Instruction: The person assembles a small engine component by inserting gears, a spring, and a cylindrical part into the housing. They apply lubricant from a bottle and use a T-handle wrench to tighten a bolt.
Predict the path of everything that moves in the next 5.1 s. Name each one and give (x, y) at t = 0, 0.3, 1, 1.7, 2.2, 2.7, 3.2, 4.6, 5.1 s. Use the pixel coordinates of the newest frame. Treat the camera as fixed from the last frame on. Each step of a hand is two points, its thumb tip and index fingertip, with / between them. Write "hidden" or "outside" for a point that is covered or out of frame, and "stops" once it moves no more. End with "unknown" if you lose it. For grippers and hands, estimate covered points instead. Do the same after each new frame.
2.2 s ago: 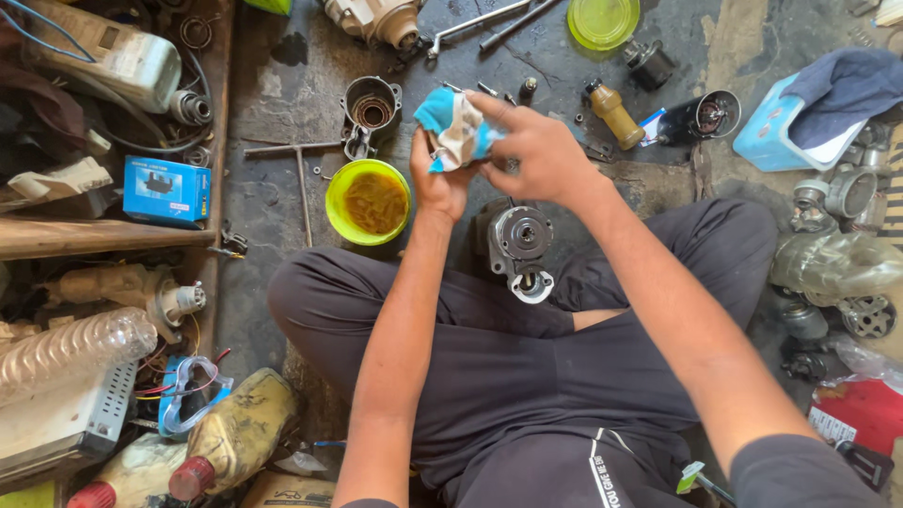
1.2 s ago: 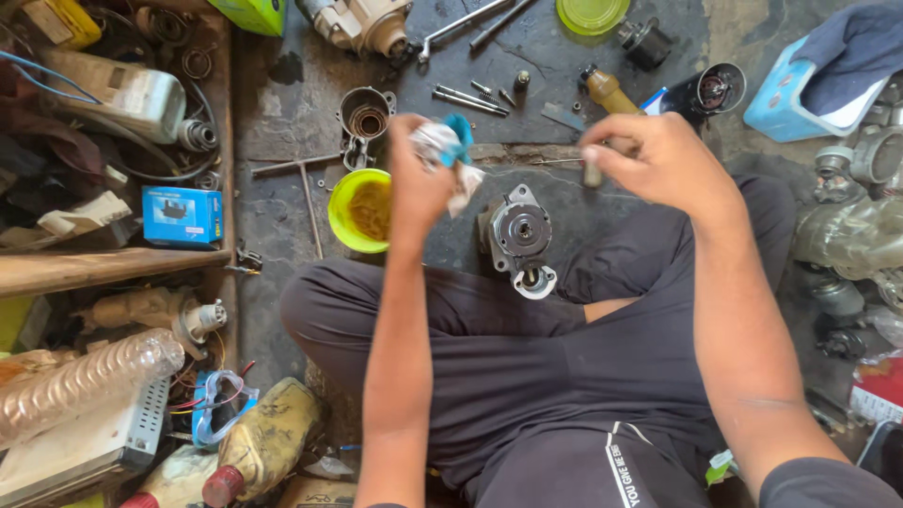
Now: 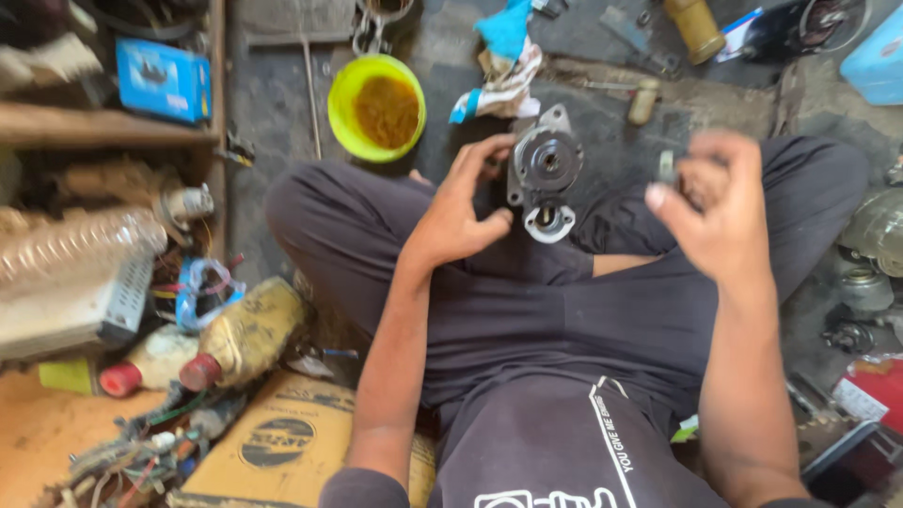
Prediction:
small metal plunger cylinder: (683, 171) (570, 242) (555, 232) (542, 223) (579, 216) stops
grey metal starter housing: (545, 169) (550, 171) (556, 170) stops
left hand: (504, 214)/(507, 136) (564, 254)/(533, 127) (564, 258)/(537, 131) (560, 242)/(533, 127) (591, 231)/(530, 133) (586, 231)/(531, 131) (584, 236)/(538, 132) (588, 240)/(533, 129) (587, 237)/(533, 126)
right hand: (653, 188)/(681, 143) (587, 251)/(597, 223) (555, 249)/(537, 213) (560, 243)/(565, 207) (593, 214)/(589, 185) (591, 217)/(590, 190) (594, 219)/(593, 191) (641, 37)/(658, 27) (601, 219)/(615, 215)

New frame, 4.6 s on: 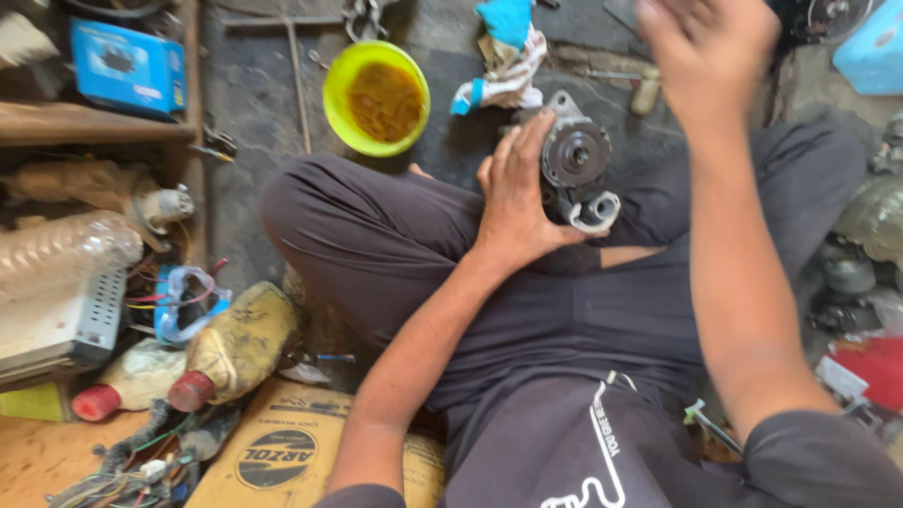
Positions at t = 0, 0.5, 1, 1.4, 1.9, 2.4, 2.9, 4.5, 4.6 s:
small coil spring: hidden (616, 207) (616, 214) (626, 204) (642, 224) (642, 222) (630, 217) hidden hidden
left hand: (596, 233)/(542, 118) (595, 229)/(543, 116) (604, 238)/(545, 122) (599, 226)/(597, 189) (603, 234)/(601, 201) (602, 232)/(600, 199) (599, 231)/(600, 199) (591, 238)/(590, 198) (598, 234)/(602, 202)
right hand: (650, 22)/(668, 12) (618, 212)/(634, 208) (631, 217)/(648, 212) (654, 210)/(655, 200) (658, 218)/(648, 199) (639, 231)/(650, 205) (638, 230)/(645, 207) outside (761, 28)/outside

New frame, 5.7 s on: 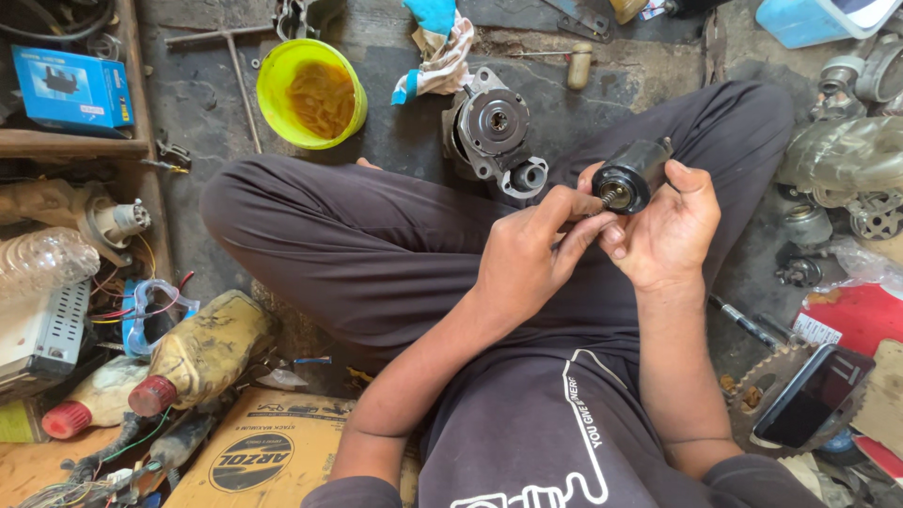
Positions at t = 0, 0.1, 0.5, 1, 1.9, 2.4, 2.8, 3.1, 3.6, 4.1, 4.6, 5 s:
grey metal starter housing: (494, 131) (494, 131) (494, 131) (494, 131) (494, 131) (499, 129) (501, 129) (490, 118) (489, 122) (485, 120) (482, 115) (475, 107)
black cylindrical solenoid: (631, 176) (628, 177) (617, 182) (596, 167) (584, 180) (552, 184) (554, 184) hidden hidden hidden (525, 196) (517, 195)
left hand: (607, 223)/(591, 207) (609, 221)/(588, 207) (607, 230)/(588, 210) (535, 189)/(539, 169) (531, 200)/(517, 145) (510, 216)/(494, 177) (515, 217)/(507, 181) (555, 213)/(557, 159) (478, 192)/(499, 162) (512, 181)/(513, 171) (513, 186)/(534, 162) (509, 171)/(517, 159)
right hand: (684, 161)/(606, 176) (681, 162)/(609, 174) (662, 167)/(605, 175) (604, 169)/(625, 157) (563, 194)/(626, 167) (516, 199)/(585, 168) (516, 192)/(579, 166) (505, 187)/(552, 168) (487, 186)/(510, 183) (490, 183)/(520, 149) (479, 192)/(512, 160) (472, 179)/(503, 160)

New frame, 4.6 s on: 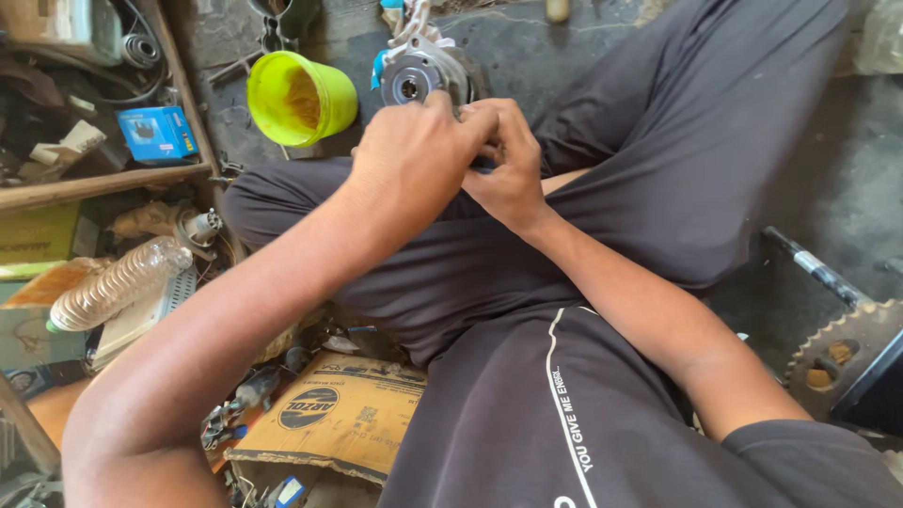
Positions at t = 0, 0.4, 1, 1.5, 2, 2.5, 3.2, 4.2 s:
grey metal starter housing: (423, 80) (417, 73) (419, 70) (411, 64) (405, 91) (410, 100) (428, 95) (426, 99)
black cylindrical solenoid: (484, 155) (482, 154) (474, 151) (423, 129) (368, 105) (384, 118) (379, 127) (367, 139)
short metal bolt: outside outside outside outside outside outside hidden (429, 122)
left hand: (461, 147)/(473, 118) (461, 132)/(463, 118) (455, 141)/(459, 110) (470, 122)/(470, 114) (387, 88)/(374, 80) (404, 99)/(387, 98) (402, 99)/(387, 102) (386, 102)/(379, 109)
right hand: (444, 158)/(467, 120) (437, 146)/(460, 121) (433, 152)/(458, 114) (437, 134)/(457, 100) (418, 127)/(360, 59) (439, 124)/(392, 68) outside (430, 130)/(437, 122)

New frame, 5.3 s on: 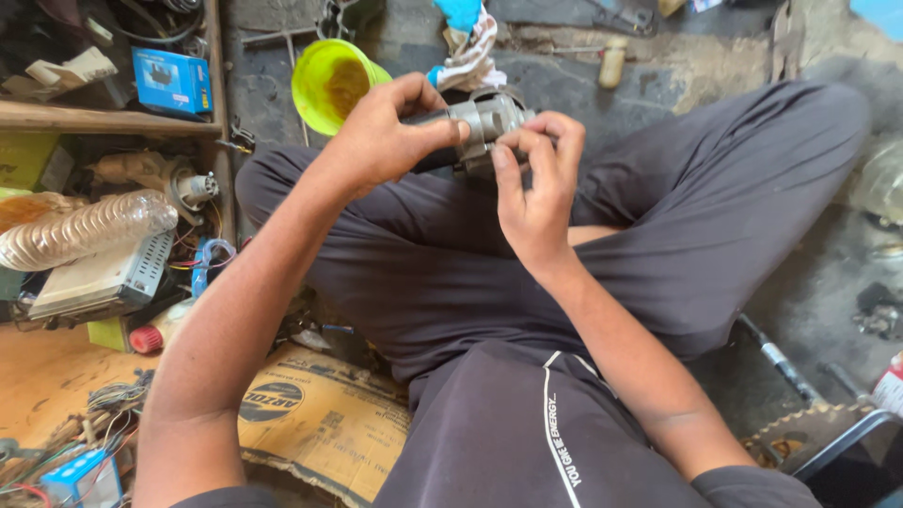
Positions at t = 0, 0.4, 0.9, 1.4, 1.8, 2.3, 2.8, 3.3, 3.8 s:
grey metal starter housing: (491, 127) (491, 122) (496, 130) (496, 131) (491, 131) (485, 131) (488, 121) (488, 121) (491, 107)
black cylindrical solenoid: (430, 141) (437, 132) (454, 138) (453, 141) (447, 151) (443, 153) (435, 155) stops
short metal bolt: outside outside outside outside (496, 115) (490, 121) (486, 125) (489, 126) (485, 133)
left hand: (463, 131)/(440, 118) (468, 138)/(443, 120) (480, 138)/(456, 119) (478, 151)/(455, 127) (480, 162)/(454, 132) (476, 166)/(446, 138) (470, 168)/(447, 135) (476, 174)/(448, 132) (473, 174)/(467, 123)
right hand: (497, 150)/(504, 147) (503, 142)/(515, 142) (578, 30)/(566, 61) outside (519, 120)/(511, 101) (506, 125)/(499, 104) (510, 152)/(498, 115) (510, 148)/(509, 115) (507, 162)/(496, 138)

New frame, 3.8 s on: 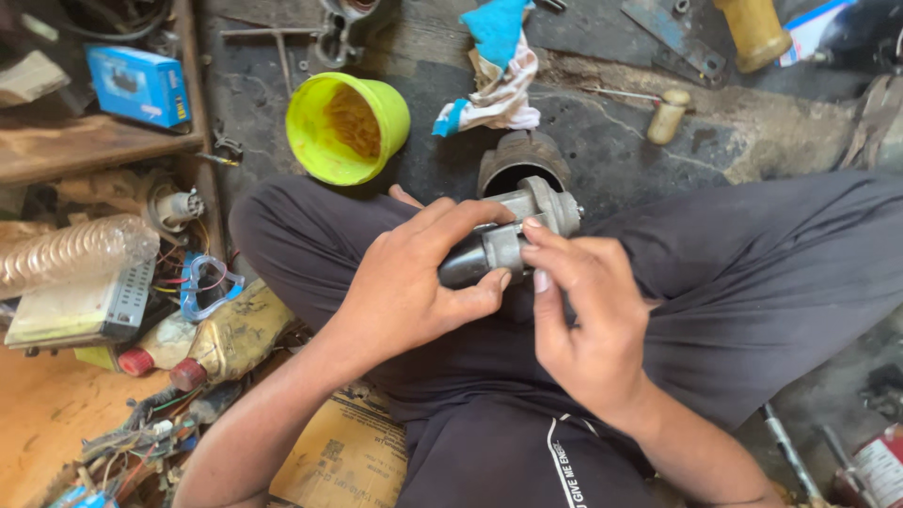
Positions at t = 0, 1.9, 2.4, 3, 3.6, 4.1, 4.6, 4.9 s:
black cylindrical solenoid: (463, 261) (494, 214) (468, 228) (459, 219) (454, 218) (450, 215) stops
long T-handle wrench: hidden (702, 61) (765, 183) (743, 181) (741, 194) (806, 206) (740, 262) (728, 244)
left hand: (502, 284)/(500, 219) (524, 238)/(506, 186) (504, 248)/(483, 201) (495, 240)/(468, 195) (490, 241)/(463, 196) (487, 235)/(462, 193) (484, 232)/(462, 193) (478, 212)/(460, 187)
right hand: (543, 270)/(534, 250) outside (757, 126)/(765, 99) (743, 129)/(756, 95) (744, 136)/(751, 100) (827, 133)/(817, 116) (747, 198)/(745, 180) (746, 175)/(742, 158)

